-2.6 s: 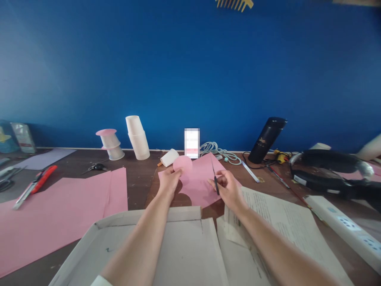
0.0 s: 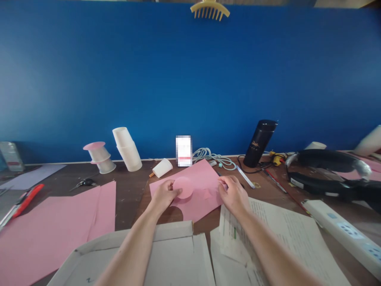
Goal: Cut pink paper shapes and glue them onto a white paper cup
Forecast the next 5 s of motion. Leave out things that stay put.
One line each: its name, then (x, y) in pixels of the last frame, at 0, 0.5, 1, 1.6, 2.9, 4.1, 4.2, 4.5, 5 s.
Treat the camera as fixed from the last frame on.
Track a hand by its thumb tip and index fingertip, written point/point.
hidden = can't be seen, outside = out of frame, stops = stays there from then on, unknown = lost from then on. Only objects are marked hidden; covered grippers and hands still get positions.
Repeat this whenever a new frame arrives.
pink paper circle: (183, 188) (184, 188) (182, 185) (179, 178) (174, 170) (182, 174) stops
small black-handled scissors: (221, 180) (221, 180) (226, 182) (228, 184) (192, 197) stops
left hand: (183, 190)/(180, 185) (185, 191)/(181, 186) (180, 187)/(178, 185) (178, 182)/(175, 182) (175, 177)/(175, 178) (184, 180)/(184, 182) stops
right hand: (222, 184)/(219, 180) (222, 184)/(218, 180) (227, 185)/(227, 181) (233, 187)/(231, 182) (190, 203)/(188, 195) stops

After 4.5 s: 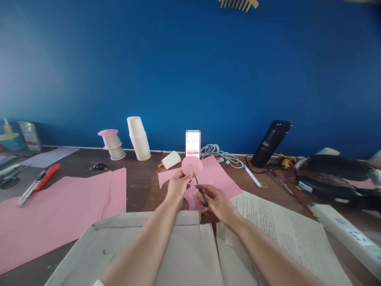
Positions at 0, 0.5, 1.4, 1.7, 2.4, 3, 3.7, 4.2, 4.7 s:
pink paper circle: (192, 167) (192, 167) (192, 168) (191, 169) (189, 171) (189, 171) (182, 167) (187, 171) (202, 189)
small black-handled scissors: (200, 189) (200, 189) (201, 190) (200, 191) (198, 191) (198, 192) (197, 193) (222, 179) (243, 183)
left hand: (194, 172)/(193, 174) (193, 173)/(192, 174) (193, 174)/(193, 174) (190, 169)/(188, 172) (187, 168)/(184, 172) (188, 169)/(184, 173) (181, 167)/(178, 169) (186, 169)/(183, 173) (199, 184)/(193, 189)
right hand: (198, 193)/(195, 186) (198, 192)/(196, 187) (198, 193)/(196, 187) (197, 195)/(196, 188) (196, 195)/(195, 190) (196, 196)/(195, 190) (198, 199)/(197, 194) (221, 182)/(226, 179) (244, 185)/(246, 184)

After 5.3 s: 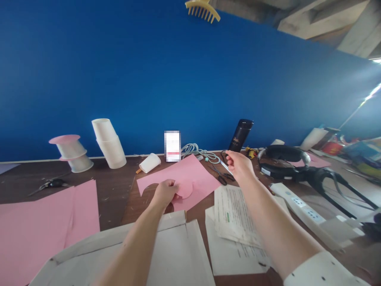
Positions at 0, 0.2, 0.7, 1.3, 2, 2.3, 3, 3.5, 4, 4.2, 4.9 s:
pink paper circle: (184, 188) (184, 189) (183, 186) (184, 187) (182, 197) (181, 194) stops
white and blue glue stick: (199, 157) (199, 157) (204, 154) (210, 150) (188, 181) (190, 179) (196, 177) (198, 175) (194, 178) (194, 178) (188, 180)
translucent glue stick cap: hidden hidden hidden (202, 152) (179, 182) (183, 180) (187, 179) (172, 182) (155, 192) (155, 192) hidden
left hand: (180, 186)/(177, 191) (180, 186)/(177, 190) (180, 185)/(177, 189) (180, 185)/(178, 188) (180, 195)/(177, 192) (172, 180)/(172, 182) (189, 181)/(187, 180) (174, 173)/(174, 186) (159, 194)/(155, 197) (158, 192)/(153, 193) (185, 184)/(185, 180)
right hand: (225, 151)/(225, 154) (214, 149)/(214, 152) (203, 158)/(199, 158) (214, 150)/(212, 150) (197, 178)/(196, 181) (201, 176)/(198, 179) (196, 178)/(195, 183) (199, 175)/(197, 177) (196, 179)/(193, 179) (195, 179)/(193, 179) (193, 180)/(189, 177)

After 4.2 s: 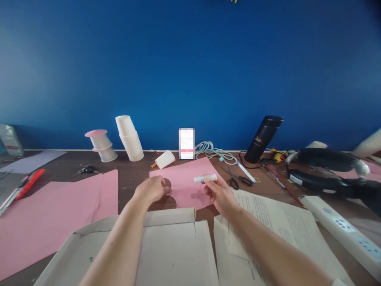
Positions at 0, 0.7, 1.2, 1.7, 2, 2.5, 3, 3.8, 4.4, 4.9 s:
left hand: (170, 188)/(165, 187) (195, 183)/(196, 179) (196, 183)/(195, 179) (200, 185)/(199, 181) (198, 182)/(197, 179) (199, 183)/(198, 179) (200, 184)/(199, 180) (203, 184)/(202, 180) (188, 198)/(185, 181) (193, 196)/(187, 183)
right hand: (207, 179)/(205, 179) (205, 180)/(201, 176) (208, 177)/(203, 173) (212, 175)/(212, 188) (210, 178)/(206, 172) (212, 175)/(207, 181) (211, 175)/(210, 186) (205, 178)/(201, 176) (214, 172)/(208, 172) (210, 176)/(204, 173)

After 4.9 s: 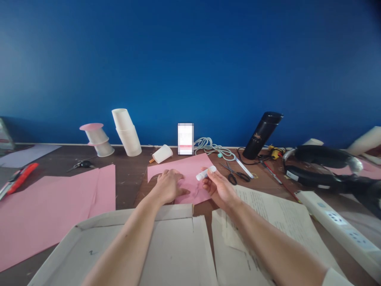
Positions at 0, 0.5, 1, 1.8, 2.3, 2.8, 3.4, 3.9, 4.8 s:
white and blue glue stick: (206, 173) (200, 177) (198, 177) (199, 176) (199, 176) (207, 170) (207, 172) (202, 175) (202, 176)
left hand: (191, 190)/(186, 178) (198, 180)/(198, 175) (199, 180)/(196, 179) (199, 179)/(196, 178) (199, 180)/(197, 176) (190, 193)/(186, 178) (188, 194)/(184, 180) (180, 186)/(179, 183) (178, 194)/(181, 187)
right hand: (209, 171)/(203, 168) (200, 177)/(198, 176) (206, 172)/(203, 175) (209, 170)/(202, 169) (202, 174)/(199, 171) (212, 168)/(210, 170) (212, 167)/(208, 171) (201, 178)/(200, 173) (201, 178)/(201, 175)

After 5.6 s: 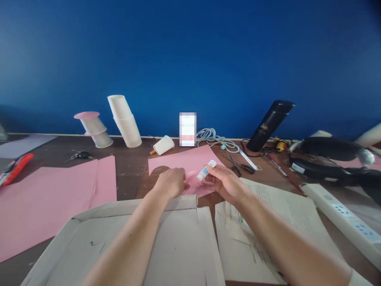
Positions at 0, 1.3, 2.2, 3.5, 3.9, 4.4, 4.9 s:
white and blue glue stick: (207, 170) (203, 168) (203, 170) (190, 177) (190, 177) (192, 176) (197, 173)
left hand: (186, 186)/(184, 181) (191, 173)/(186, 185) (187, 172)/(183, 178) stops
right hand: (209, 166)/(205, 169) (206, 166)/(202, 168) (205, 168)/(200, 168) (189, 183)/(184, 174) (189, 183)/(185, 175) (190, 182)/(188, 176) (196, 176)/(195, 171)

